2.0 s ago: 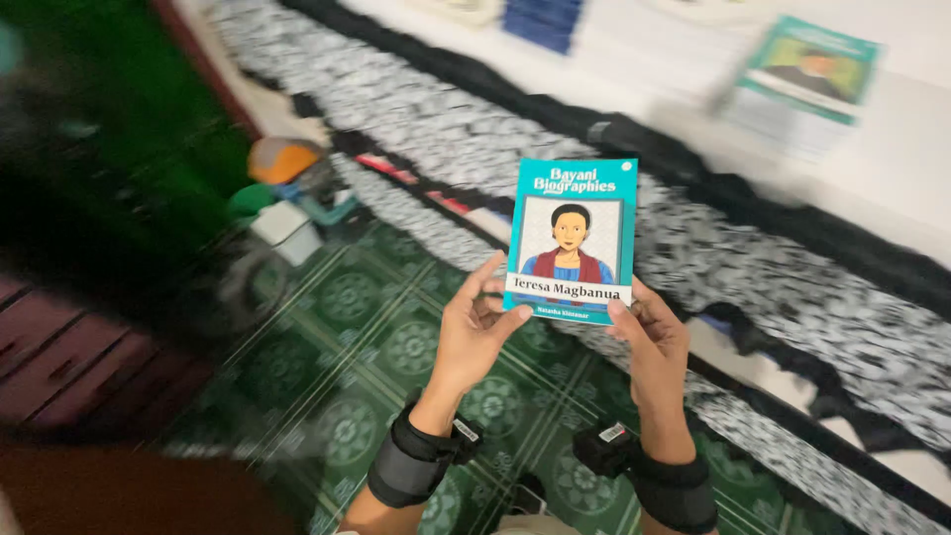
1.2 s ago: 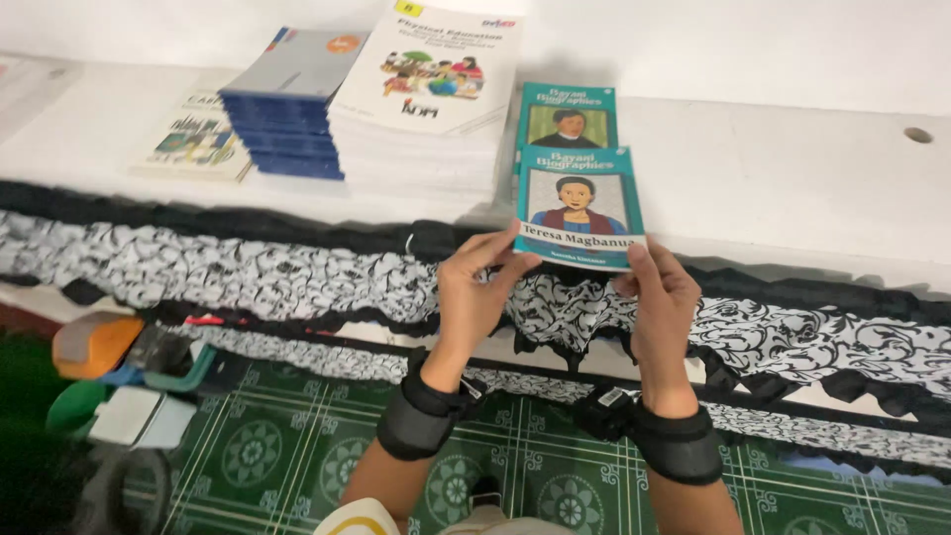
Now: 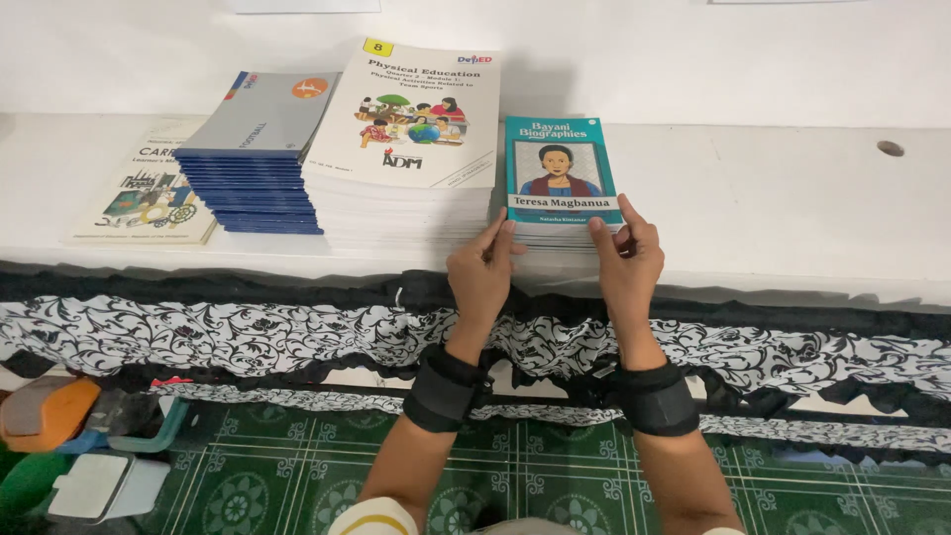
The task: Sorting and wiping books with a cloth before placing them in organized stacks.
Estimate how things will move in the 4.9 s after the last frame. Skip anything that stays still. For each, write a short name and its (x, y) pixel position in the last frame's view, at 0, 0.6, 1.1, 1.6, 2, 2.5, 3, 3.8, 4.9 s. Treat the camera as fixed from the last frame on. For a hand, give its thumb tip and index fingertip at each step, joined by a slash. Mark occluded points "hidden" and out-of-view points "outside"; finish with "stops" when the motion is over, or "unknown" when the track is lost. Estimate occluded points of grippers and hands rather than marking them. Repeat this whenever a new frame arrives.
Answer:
left hand: (512, 228)/(508, 210) (511, 246)/(500, 217) (475, 384)/(456, 348) outside outside outside outside outside outside
right hand: (593, 223)/(618, 198) (600, 233)/(641, 208) (510, 366)/(510, 346) outside outside outside outside outside outside

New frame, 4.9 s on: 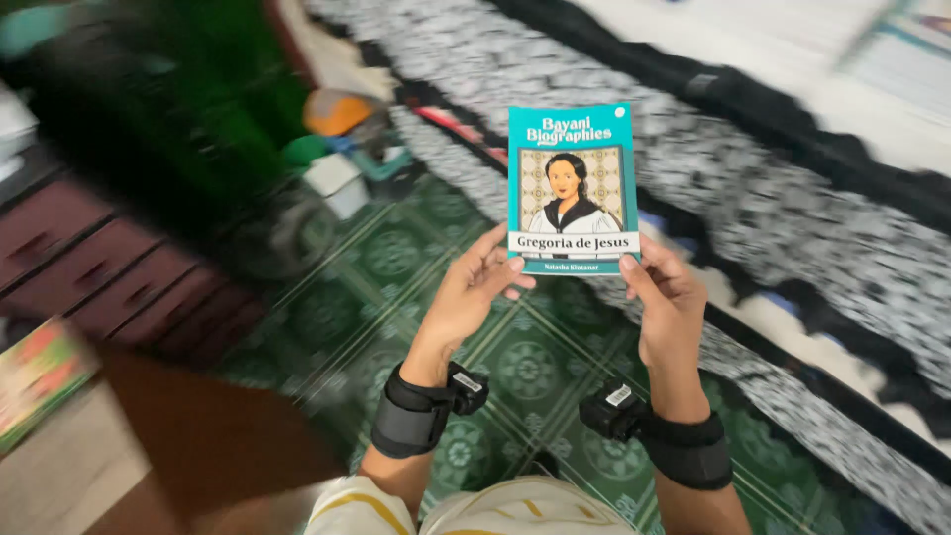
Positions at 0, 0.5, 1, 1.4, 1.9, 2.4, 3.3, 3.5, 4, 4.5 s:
teal Gregoria de Jesus book: (572, 189) (889, 118) outside outside outside outside hidden hidden hidden hidden
left hand: (518, 263)/(512, 223) (773, 175)/(789, 130) (868, 88)/(882, 56) (852, 60)/(864, 33) (868, 39)/(871, 30) (868, 38)/(875, 21) (617, 133)/(612, 126) (521, 183)/(512, 172) outside outside
right hand: (627, 264)/(634, 237) (897, 219)/(918, 201) outside outside outside outside (649, 136)/(653, 131) (531, 179)/(532, 174) outside outside

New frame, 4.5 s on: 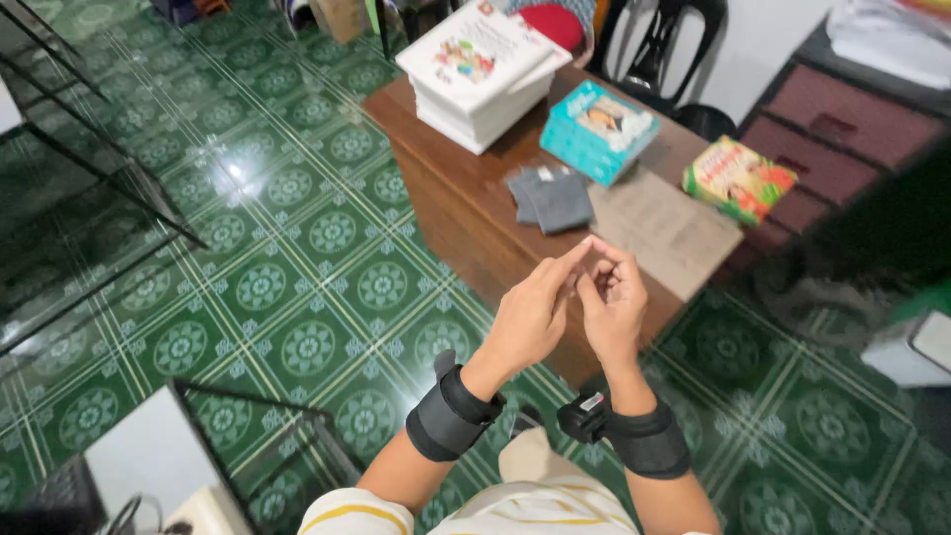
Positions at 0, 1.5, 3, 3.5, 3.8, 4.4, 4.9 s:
teal Gregoria de Jesus book: (606, 117) (603, 123) (537, 110) (540, 99) (559, 78) (563, 111) (555, 113)
gray cloth: (550, 198) (573, 205) (552, 76) (587, 78) (517, 116) (612, 156) (643, 136)
left hand: (565, 291)/(585, 239) (579, 128)/(569, 117) (503, 94)/(535, 95) (493, 88)/(525, 87) (493, 72)/(524, 72) (517, 115)/(522, 77) (530, 118)/(545, 106)
right hand: (578, 270)/(593, 241) (557, 212)/(581, 200) (521, 91)/(566, 55) (557, 85)/(606, 62) (486, 141)/(512, 101) (617, 167)/(626, 140) (610, 159)/(605, 164)

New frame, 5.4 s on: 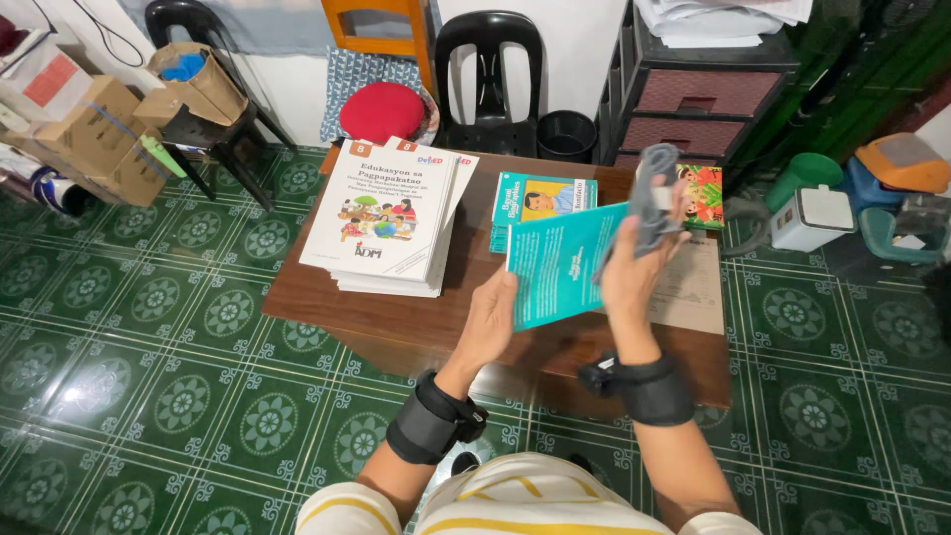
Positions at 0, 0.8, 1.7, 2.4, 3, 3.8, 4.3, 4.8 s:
teal Gregoria de Jesus book: (569, 266) (562, 233) (607, 259) (618, 297) (618, 312) stops
gray cloth: (651, 205) (616, 245) (691, 287) (621, 352) (655, 273) (503, 269) (521, 311) (611, 222)
teal Andres Bonifacio book: (545, 201) (545, 201) (545, 201) (554, 184) (523, 235) (496, 292) (465, 246) (511, 274)
left hand: (511, 274)/(528, 250) (496, 261)/(525, 254) (515, 242)/(537, 252) (540, 222)/(491, 227) (505, 250)/(493, 227) (457, 255)/(512, 239) (435, 232)/(477, 202) (500, 248)/(514, 247)
right hand: (630, 216)/(677, 185) (604, 261)/(622, 237) (648, 283)/(668, 270) (628, 365)/(610, 339) (646, 278)/(652, 270) (486, 305)/(484, 250) (513, 336)/(509, 295) (588, 250)/(592, 253)

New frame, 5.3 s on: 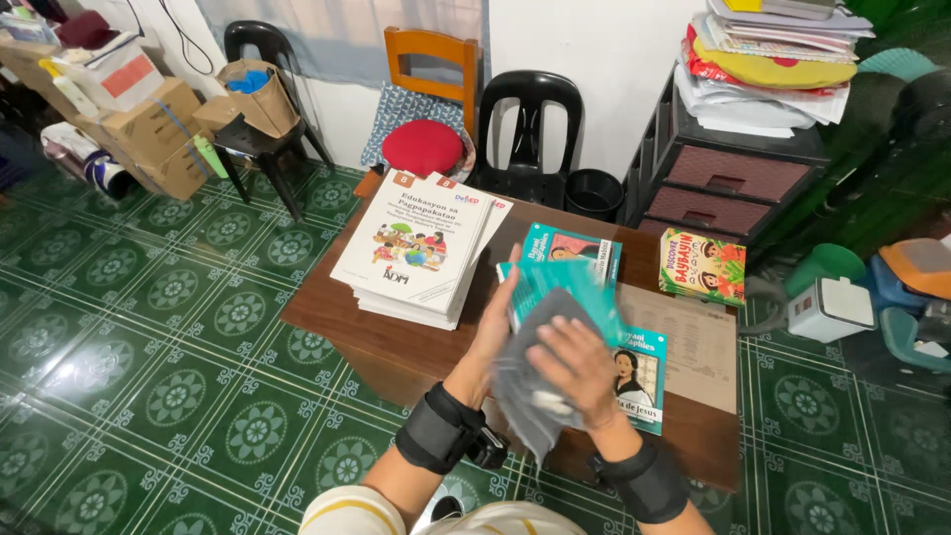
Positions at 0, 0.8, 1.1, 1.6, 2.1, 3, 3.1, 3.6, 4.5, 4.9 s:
gray cloth: (541, 372) (548, 330) (661, 277) (632, 307) (694, 344) (626, 412) (636, 394) (695, 342) (631, 271) (606, 294)
teal Andres Bonifacio book: (565, 305) (593, 311) (584, 324) (579, 312) (612, 312) (632, 363) (630, 361) (627, 369) stops
teal Apolinario Mabini book: (571, 253) (571, 253) (571, 253) (571, 253) (571, 253) (564, 255) (559, 257) (557, 281) (584, 278) (643, 304)
left hand: (510, 268)/(527, 242) (524, 312)/(549, 293) (517, 316)/(567, 291) (557, 324)/(565, 284) (561, 295)/(554, 280) (535, 269)/(511, 262) (528, 272)/(510, 264) (531, 297)/(531, 273) (505, 283)/(554, 279) (555, 300)/(596, 307)
right hand: (547, 370)/(543, 348) (523, 367)/(539, 309) (642, 285)/(671, 252) (602, 327)/(639, 289) (669, 350)/(691, 327) (635, 428)/(623, 393) (643, 416)/(641, 383) (687, 336)/(703, 340) (608, 288)/(660, 251) (588, 309)/(609, 265)

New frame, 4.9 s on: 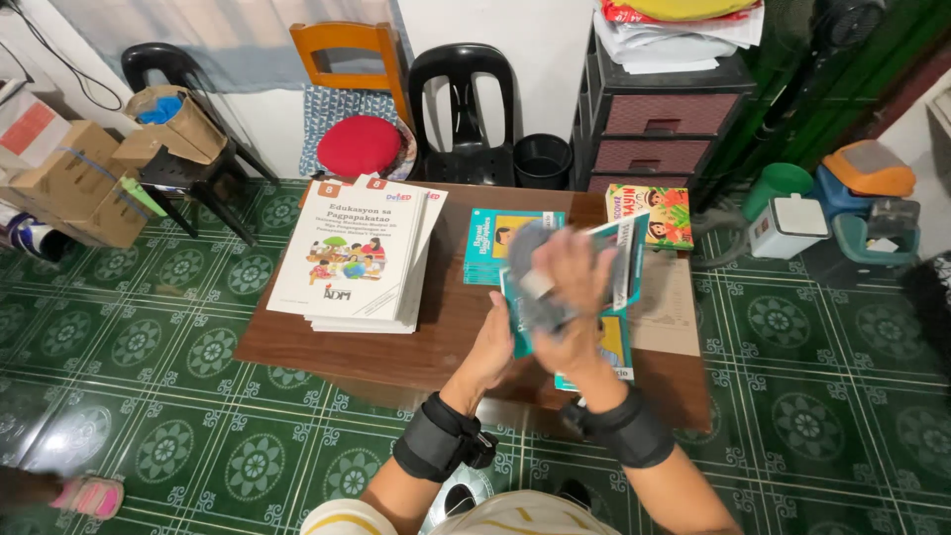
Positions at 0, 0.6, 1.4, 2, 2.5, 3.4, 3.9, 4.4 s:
gray cloth: (541, 279) (603, 319) (662, 296) (608, 246) (501, 302) (594, 261) (672, 320) (676, 353)
teal Apolinario Mabini book: (580, 282) (634, 249) (587, 240) (545, 249) (532, 242) (540, 245) (623, 300) (587, 308)
left hand: (497, 292)/(543, 289) (545, 280)/(593, 275) (558, 256)/(533, 231) (460, 247)/(515, 213) (514, 286)/(512, 232) (526, 257)/(555, 242) (492, 247)/(453, 246) (477, 264)/(461, 258)
right hand: (527, 298)/(538, 250) (572, 351)/(592, 300) (631, 284)/(641, 264) (594, 260)/(621, 228) (491, 341)/(482, 288) (568, 278)/(581, 262) (657, 316)/(698, 309) (675, 339)/(710, 325)

